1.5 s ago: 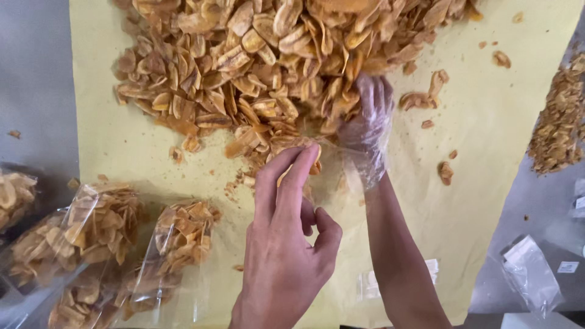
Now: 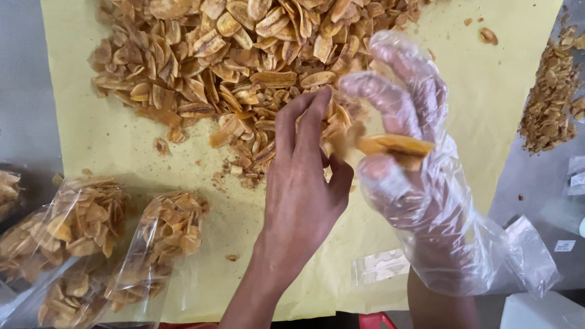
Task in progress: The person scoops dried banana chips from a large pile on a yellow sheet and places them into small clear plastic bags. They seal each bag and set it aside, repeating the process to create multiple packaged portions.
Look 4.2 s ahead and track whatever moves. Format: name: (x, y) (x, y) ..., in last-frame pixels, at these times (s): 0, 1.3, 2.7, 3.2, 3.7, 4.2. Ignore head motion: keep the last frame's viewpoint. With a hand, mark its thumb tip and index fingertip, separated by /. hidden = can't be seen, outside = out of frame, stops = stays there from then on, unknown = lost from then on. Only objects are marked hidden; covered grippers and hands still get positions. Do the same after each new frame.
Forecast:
clear plastic bag of banana chips: (334, 128) (293, 129) (280, 138) (285, 141) (286, 141) (292, 212)
handful of banana chips: hidden hidden hidden (361, 113) (295, 140) hidden
left hand: (333, 164)/(322, 88) (290, 166)/(281, 95) (279, 172)/(255, 102) (282, 182)/(270, 112) (283, 178)/(263, 110) (285, 243)/(288, 189)
right hand: (356, 155)/(354, 80) (397, 94)/(411, 92) (317, 141)/(320, 128) (360, 145)/(383, 111) (347, 157)/(337, 152) (406, 213)/(407, 212)

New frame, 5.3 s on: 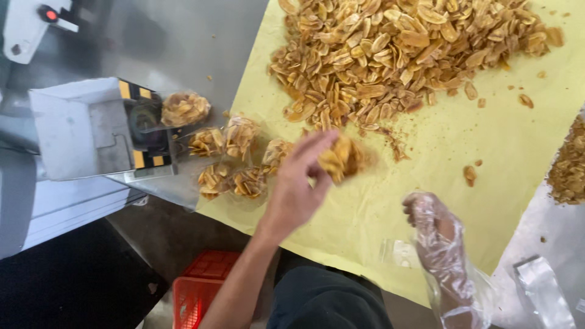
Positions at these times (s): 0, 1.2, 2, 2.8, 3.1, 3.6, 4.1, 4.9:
clear plastic bag of banana chips: (342, 157) (232, 87) stops
clear plastic bag: (400, 253) (400, 253) (405, 230) (531, 296) (537, 304) (522, 318) outside (548, 275)
left hand: (326, 173)/(336, 132) (377, 210)/(378, 197) (389, 238)/(396, 221) (518, 287)/(513, 283) (526, 304)/(516, 299) (536, 291)/(529, 277) (570, 321)/(569, 307) (526, 306)/(568, 283)
right hand: (418, 202)/(407, 204) (460, 281)/(465, 280) (468, 290)/(471, 286) (534, 301)/(529, 299) (534, 304)/(527, 304) (504, 308)/(499, 302) (575, 315)/(571, 308) (536, 308)/(530, 289)

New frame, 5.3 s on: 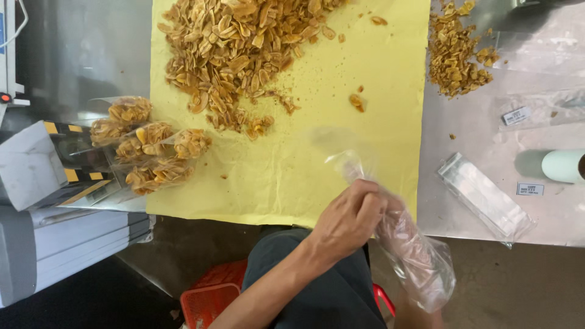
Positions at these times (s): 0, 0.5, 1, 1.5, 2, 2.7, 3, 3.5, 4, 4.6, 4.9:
clear plastic bag: (350, 166) (376, 153) (285, 214) (269, 214) (263, 214) (272, 234) (271, 236) (223, 116) (238, 86) (235, 80) (230, 82)
handful of banana chips: hidden hidden hidden hidden hidden hidden hidden (276, 84) (302, 66) (224, 62) (211, 68)
left hand: (382, 212)/(384, 206) (391, 230)/(393, 226) (270, 188)/(270, 186) (265, 250)/(274, 231) (261, 232)/(263, 226) (270, 242)/(272, 234) (265, 239)/(268, 228) (217, 146)/(212, 114) (234, 103)/(224, 66) (236, 98)/(221, 61) (235, 101)/(214, 63)
right hand: (375, 194)/(377, 175) (365, 187)/(364, 175) (276, 226)/(277, 222) (180, 122)/(170, 98) (214, 115)/(209, 107) (198, 146)/(184, 132) (248, 138)/(229, 114) (273, 99)/(269, 80) (291, 80)/(294, 68) (220, 77)/(223, 53) (208, 83)/(199, 43)

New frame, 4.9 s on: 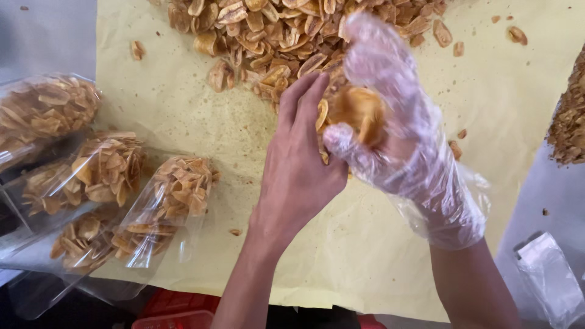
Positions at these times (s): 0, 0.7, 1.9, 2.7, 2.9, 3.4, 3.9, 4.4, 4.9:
clear plastic bag: (343, 119) (326, 114) (334, 105) (317, 116) (341, 113) (355, 113) (357, 108) (335, 124) (303, 217)
handful of banana chips: hidden hidden hidden (340, 64) (360, 97) (480, 72) (439, 100) hidden hidden
left hand: (338, 150)/(319, 75) (312, 159)/(301, 85) (319, 142)/(303, 65) (307, 167)/(284, 82) (333, 159)/(318, 75) (351, 143)/(341, 61) (349, 143)/(335, 60) (326, 172)/(316, 80) (291, 302)/(283, 243)
right hand: (328, 130)/(357, 59) (327, 136)/(353, 93) (367, 104)/(376, 42) (321, 91)/(349, 48) (352, 94)/(365, 78) (448, 70)/(497, 38) (390, 102)/(415, 42) (403, 66)/(453, 13) (347, 243)/(345, 210)

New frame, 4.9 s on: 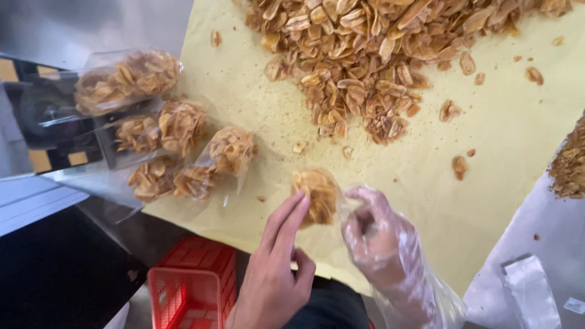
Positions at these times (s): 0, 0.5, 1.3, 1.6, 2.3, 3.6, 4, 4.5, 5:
clear plastic bag: (317, 196) (295, 249) outside outside outside outside stops
few banana chips: hidden hidden hidden hidden hidden (307, 83) outside outside outside
left hand: (297, 255)/(301, 203) (272, 278)/(289, 248) outside outside outside outside outside outside outside
right hand: (351, 219)/(354, 192) (321, 263)/(320, 232) (293, 293)/(337, 265) (292, 277)/(335, 256) (224, 276)/(258, 244) (299, 90)/(307, 83) outside outside outside

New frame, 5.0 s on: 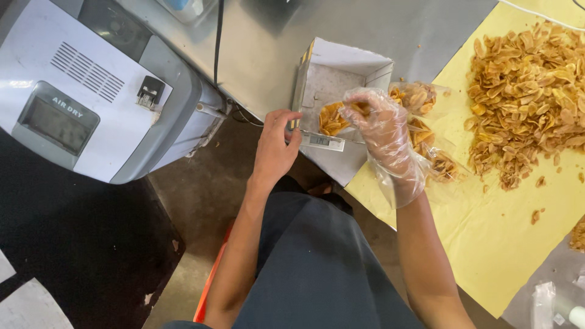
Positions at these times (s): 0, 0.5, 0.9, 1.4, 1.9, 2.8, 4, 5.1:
left hand: (298, 131)/(299, 114) (302, 133)/(303, 116) (305, 133)/(306, 118) (303, 138)/(304, 121) (263, 154)/(265, 146) (278, 205)/(271, 197) (265, 214)/(259, 213) (258, 214)/(258, 211)
right hand: (345, 111)/(351, 98) (345, 117)/(347, 106) (346, 122)/(348, 111) (368, 114)/(367, 110) (449, 139)/(448, 139) (475, 184)/(507, 187) (359, 148)/(356, 138) (383, 135)/(380, 126)

